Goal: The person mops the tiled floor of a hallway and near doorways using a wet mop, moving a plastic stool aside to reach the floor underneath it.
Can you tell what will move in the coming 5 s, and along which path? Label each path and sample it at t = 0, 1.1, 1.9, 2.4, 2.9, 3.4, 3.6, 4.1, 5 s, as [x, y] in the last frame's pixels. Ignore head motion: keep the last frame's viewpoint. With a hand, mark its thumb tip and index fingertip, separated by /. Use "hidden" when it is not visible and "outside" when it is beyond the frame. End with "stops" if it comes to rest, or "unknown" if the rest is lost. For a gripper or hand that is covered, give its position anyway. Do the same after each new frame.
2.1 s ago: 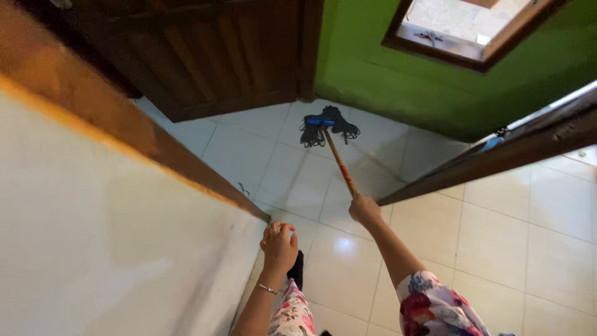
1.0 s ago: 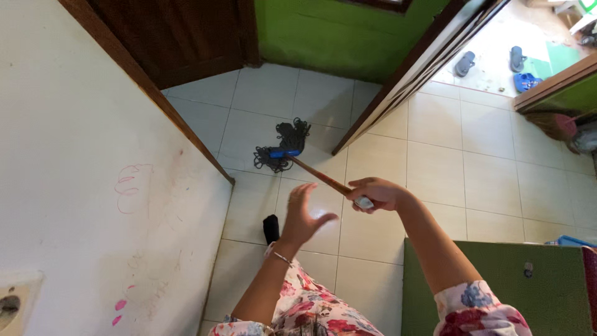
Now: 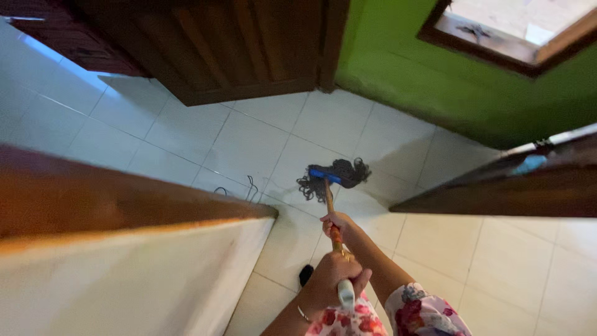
string mop with blue head and orange handle: [329, 198] [298, 198] [282, 185] [279, 178] [324, 180] [360, 195] [311, 180] [355, 204] [312, 195]
left hand: [369, 274]/[345, 283] [322, 237]/[316, 263] [323, 211]/[323, 237] [329, 212]/[323, 234] [319, 237]/[312, 251] [349, 225]/[340, 242] [344, 218]/[330, 241] [330, 213]/[319, 235] [298, 217]/[291, 237]
right hand: [321, 218]/[328, 219] [301, 222]/[306, 221] [292, 208]/[300, 207] [288, 197]/[292, 198] [313, 198]/[317, 199] [334, 214]/[336, 214] [290, 203]/[292, 204] [327, 216]/[330, 218] [291, 211]/[294, 212]

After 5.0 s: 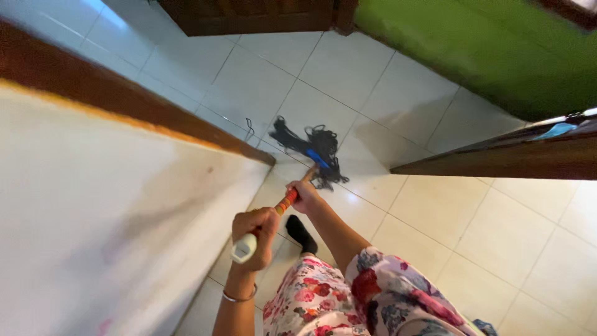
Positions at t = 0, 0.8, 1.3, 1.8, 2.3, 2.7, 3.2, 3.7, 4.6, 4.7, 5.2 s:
string mop with blue head and orange handle: [309, 175] [302, 172] [288, 172] [338, 203] [300, 171] [373, 169] [397, 162] [448, 146] [382, 126] [402, 132] [527, 195]
left hand: [279, 215]/[268, 233] [298, 241]/[284, 253] [291, 217]/[277, 238] [294, 221]/[287, 241] [288, 245]/[279, 258] [352, 234]/[343, 243] [419, 230]/[405, 243] [489, 198]/[472, 208] [427, 190]/[413, 203] [441, 195]/[423, 206] [533, 233]/[518, 239]
right hand: [288, 183]/[292, 184] [295, 174]/[300, 180] [285, 178]/[286, 181] [315, 198]/[318, 199] [294, 184]/[296, 186] [355, 181]/[357, 186] [376, 179]/[377, 184] [421, 157]/[424, 165] [349, 156]/[352, 157] [363, 157]/[369, 159] [474, 192]/[473, 198]

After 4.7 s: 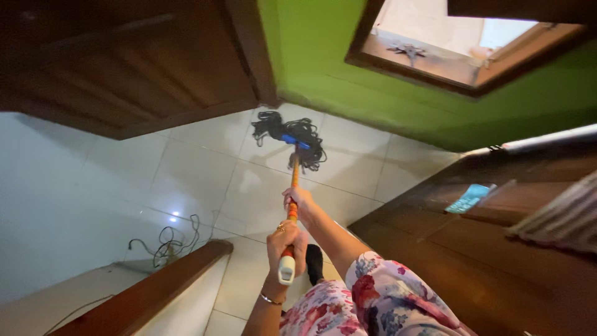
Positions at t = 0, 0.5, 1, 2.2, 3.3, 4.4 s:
string mop with blue head and orange handle: [296, 170] [416, 206] [389, 201] [357, 202] [405, 168] [361, 142]
dark wooden door with teal sticker: [494, 238] [494, 238] [565, 271] [573, 294] [594, 209] [415, 238]
left hand: [304, 231]/[292, 244] [403, 246]/[393, 254] [365, 246]/[356, 258] [347, 275]/[332, 282] [398, 212]/[389, 221] [355, 194]/[341, 202]
right hand: [283, 193]/[288, 193] [388, 207]/[388, 213] [354, 211]/[357, 212] [336, 210]/[331, 217] [381, 181]/[377, 187] [341, 158]/[344, 165]

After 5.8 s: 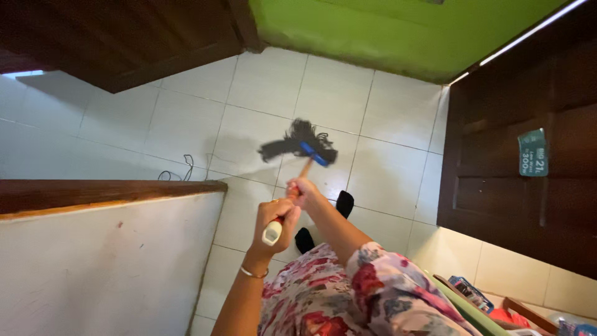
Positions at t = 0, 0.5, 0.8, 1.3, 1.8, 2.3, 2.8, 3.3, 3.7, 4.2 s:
string mop with blue head and orange handle: [306, 169] [385, 212] [311, 184] [326, 191] [400, 209] [280, 202] [343, 235] [351, 287] [265, 302] [279, 263]
left hand: [297, 208]/[286, 219] [346, 235]/[338, 245] [280, 238]/[272, 251] [315, 243]/[300, 255] [377, 245]/[368, 253] [275, 252]/[261, 269] [350, 299]/[332, 307] outside outside outside
right hand: [285, 180]/[295, 182] [350, 208]/[356, 210] [285, 198]/[292, 197] [306, 197]/[312, 200] [369, 209]/[378, 212] [264, 212]/[269, 214] [326, 229]/[337, 233] [323, 275]/[327, 278] [260, 277]/[264, 279] [275, 280]/[275, 285]

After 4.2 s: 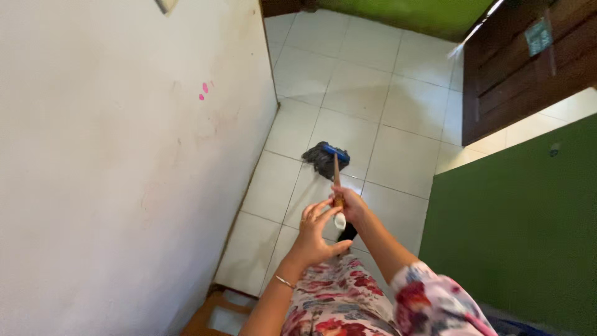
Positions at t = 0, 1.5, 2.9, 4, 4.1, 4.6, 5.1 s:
string mop with blue head and orange handle: [337, 172] [382, 170] [402, 113] [397, 90] [394, 86] [385, 139] [370, 179]
left hand: [349, 242]/[340, 210] [350, 217]/[352, 211] [390, 146]/[390, 142] [364, 152]/[365, 148] [354, 155]/[354, 151] [346, 191]/[348, 186] [356, 257]/[355, 228]
right hand: [333, 187]/[332, 193] [417, 219]/[414, 211] [421, 158]/[420, 159] [412, 137]/[412, 133] [410, 137]/[410, 129] [406, 188]/[405, 179] [368, 215]/[367, 218]

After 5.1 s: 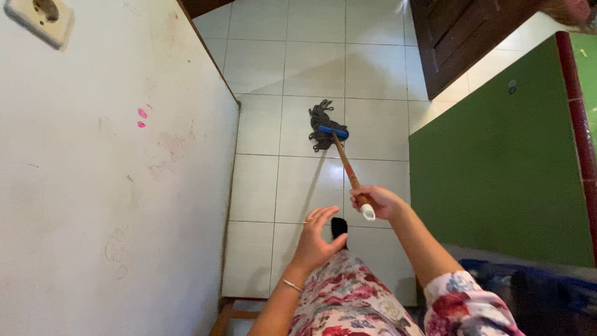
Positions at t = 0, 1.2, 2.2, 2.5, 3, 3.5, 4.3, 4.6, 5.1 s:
string mop with blue head and orange handle: [343, 158] [354, 144] [297, 156] [333, 184] [359, 228] [289, 186] [391, 267] [347, 250] [304, 212]
left hand: [346, 237]/[337, 210] [333, 138]/[325, 154] [284, 187]/[281, 204] [304, 198]/[303, 212] [302, 227]/[301, 244] [271, 235]/[273, 247] [355, 254]/[347, 275] [292, 259]/[288, 282] [302, 261]/[297, 273]
right hand: [351, 192]/[351, 195] [324, 159]/[327, 161] [272, 180]/[276, 182] [306, 197]/[309, 201] [323, 230]/[327, 231] [267, 204]/[271, 206] [360, 257]/[363, 260] [310, 248]/[314, 250] [274, 222]/[278, 224]

